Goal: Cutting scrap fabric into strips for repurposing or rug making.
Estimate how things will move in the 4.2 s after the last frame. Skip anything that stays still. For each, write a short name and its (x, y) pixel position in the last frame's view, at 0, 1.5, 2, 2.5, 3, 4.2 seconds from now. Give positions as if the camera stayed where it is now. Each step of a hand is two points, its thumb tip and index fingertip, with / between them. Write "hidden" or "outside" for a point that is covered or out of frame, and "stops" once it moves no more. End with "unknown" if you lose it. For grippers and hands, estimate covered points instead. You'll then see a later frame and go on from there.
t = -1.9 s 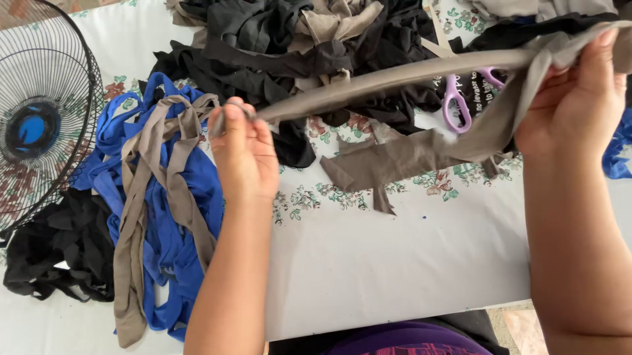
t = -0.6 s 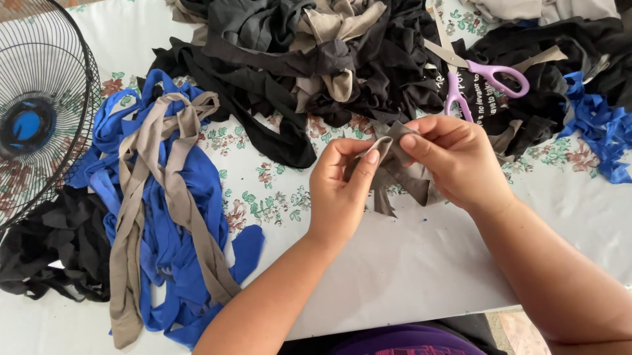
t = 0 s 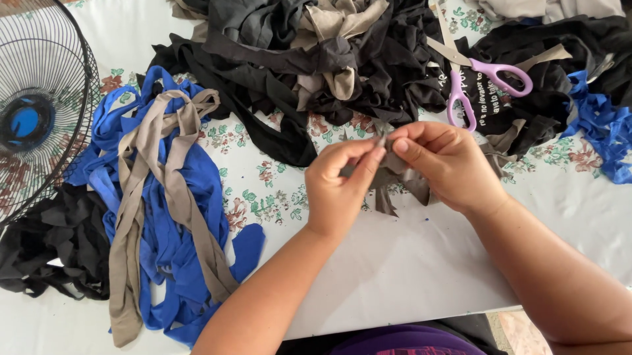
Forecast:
long taupe fabric strip: (393, 158) (387, 162) (405, 167) (416, 158) (395, 162) (385, 149)
left hand: (382, 156)/(375, 144) (374, 160)/(365, 158) (395, 176)/(386, 172) (381, 162)/(377, 155) (378, 158)/(385, 149) (381, 149)/(377, 111)
right hand: (401, 142)/(394, 142) (397, 160)/(393, 138) (421, 161)/(422, 158) (472, 98)/(479, 73) (399, 154)/(394, 146) (397, 140)/(394, 135)

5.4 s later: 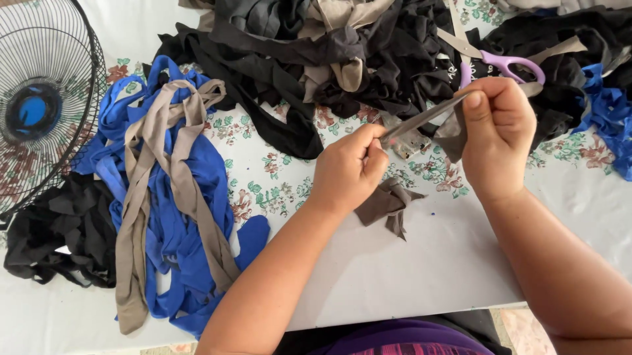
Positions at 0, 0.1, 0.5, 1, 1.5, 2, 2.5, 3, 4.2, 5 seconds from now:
long taupe fabric strip: (434, 113) (429, 104) (449, 125) (429, 162) (439, 148) (385, 147) (215, 142) (196, 196) stops
short taupe fabric strip: hidden hidden hidden hidden hidden hidden hidden hidden (333, 69) (506, 70)
left hand: (378, 145)/(382, 138) (359, 135)/(362, 129) (371, 132)/(361, 124) (337, 103)/(327, 103) (340, 117)/(335, 111) (351, 116)/(362, 115) (49, 80)/(103, 75) (163, 68)/(76, 44) (322, 94)/(306, 75) (357, 108)/(365, 87)
right hand: (472, 92)/(464, 103) (479, 77)/(474, 81) (379, 165)/(385, 160) (385, 247)/(423, 231) (379, 181)/(383, 195) (355, 206)/(370, 129) (321, 193)/(323, 131) (367, 201)/(362, 188) (349, 67)/(354, 66) outside

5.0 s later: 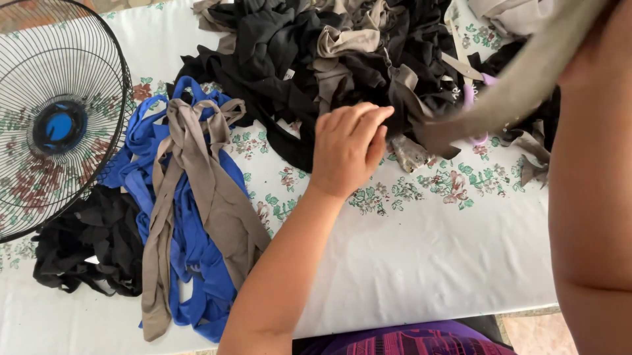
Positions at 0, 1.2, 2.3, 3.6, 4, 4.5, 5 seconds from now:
short taupe fabric strip: (513, 94) (375, 140) (403, 204) (394, 216) (377, 206) (378, 195) (379, 188)
purple-handled scissors: (478, 81) (478, 81) (478, 81) (478, 81) (474, 88) (465, 78) (409, 131)
black fabric with white lettering: (504, 112) (504, 112) (504, 112) (504, 112) (504, 112) (462, 125) (465, 117)
left hand: (378, 127)/(387, 109) (362, 116)/(357, 123) (377, 227)/(388, 223) (409, 137)/(407, 138) (389, 116)/(395, 124) (358, 100)/(368, 100) (323, 83)/(332, 94)
right hand: outside (374, 103)/(380, 98) (430, 94)/(434, 87) (470, 110)/(473, 99) (477, 111)/(505, 103) (498, 97)/(468, 108) (431, 181)/(412, 166)

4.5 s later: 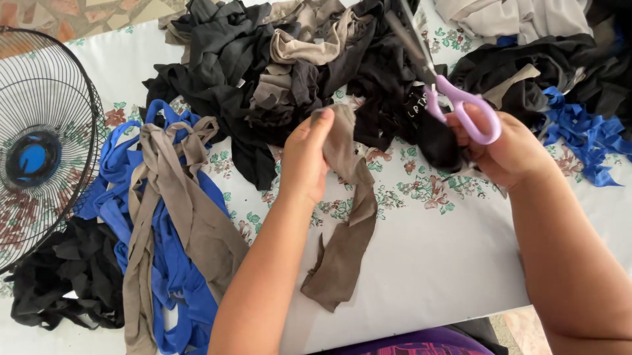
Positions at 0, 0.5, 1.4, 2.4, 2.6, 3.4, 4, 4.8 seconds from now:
purple-handled scissors: (436, 84) (383, 142) (367, 170) (379, 165) (382, 166) (389, 165) (400, 175) (403, 181)
left hand: (330, 114)/(341, 112) (294, 99)/(304, 108) (292, 94)/(310, 92) (302, 101)/(314, 122) (307, 107)/(314, 131) (316, 117)/(322, 133) (334, 144)/(339, 149) (346, 162)/(347, 163)
right hand: (470, 101)/(443, 112) (407, 191)/(390, 175) (372, 201)/(380, 207) (385, 196)/(393, 201) (389, 196)/(399, 199) (398, 197)/(408, 197) (412, 206)/(428, 201) (421, 212)/(430, 202)

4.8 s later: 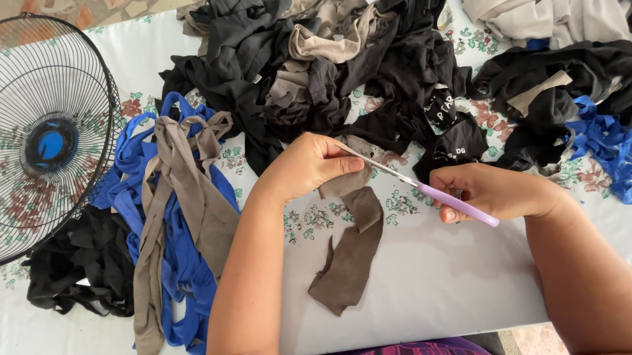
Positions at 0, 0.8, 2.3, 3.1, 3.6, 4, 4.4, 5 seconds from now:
short taupe fabric strip: (363, 215) (364, 218) (370, 249) (395, 179) (342, 168) (383, 170) (355, 175) (398, 179)
purple-handled scissors: (420, 186) (422, 181) (446, 118) (441, 142) (463, 117) (489, 106) (486, 112) (458, 125)
left hand: (362, 164)/(362, 165) (365, 164)/(365, 163) (381, 229)/(384, 223) (386, 129)/(386, 123) (398, 189)/(422, 161) (376, 156)/(391, 161) (411, 179)/(407, 170) (402, 173)/(404, 163)
right hand: (437, 220)/(446, 210) (429, 211)/(449, 206) (422, 163)/(432, 146) (415, 213)/(419, 184) (433, 172)/(436, 155) (441, 164)/(442, 144) (431, 167)/(436, 145) (416, 184)/(427, 165)

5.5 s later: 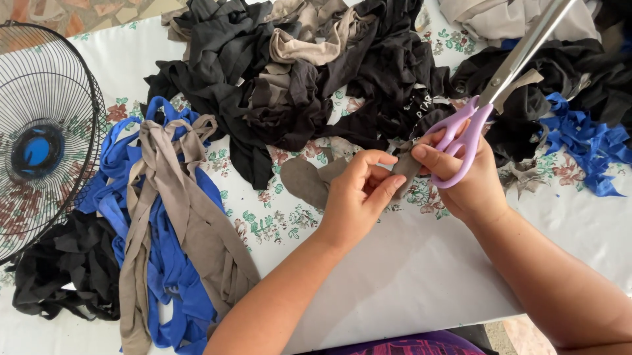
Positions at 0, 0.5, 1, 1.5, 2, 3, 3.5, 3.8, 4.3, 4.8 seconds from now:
short taupe fabric strip: (400, 170) (392, 161) (337, 168) (398, 170) (394, 169) (387, 166) (388, 168) (330, 171) (323, 166) (334, 162)
purple-handled scissors: (482, 104) (482, 109) (382, 156) (477, 112) (482, 102) (465, 106) (461, 110) (374, 162) (361, 176) (372, 172)
left hand: (402, 181)/(390, 163) (404, 179)/(395, 158) (326, 140)/(332, 133) (390, 170)/(382, 146) (385, 174)/(393, 169) (387, 166)/(389, 160) (396, 171)/(396, 168) (317, 122)/(321, 118) (307, 113)/(303, 92) (317, 119)/(320, 103)
right hand: (421, 154)/(431, 139) (426, 156)/(431, 139) (375, 222)/(363, 195) (415, 165)/(427, 143) (423, 151)/(438, 139) (412, 159)/(430, 141) (409, 164)/(419, 148) (384, 207)/(377, 185) (367, 223)/(371, 205) (373, 209)/(383, 207)

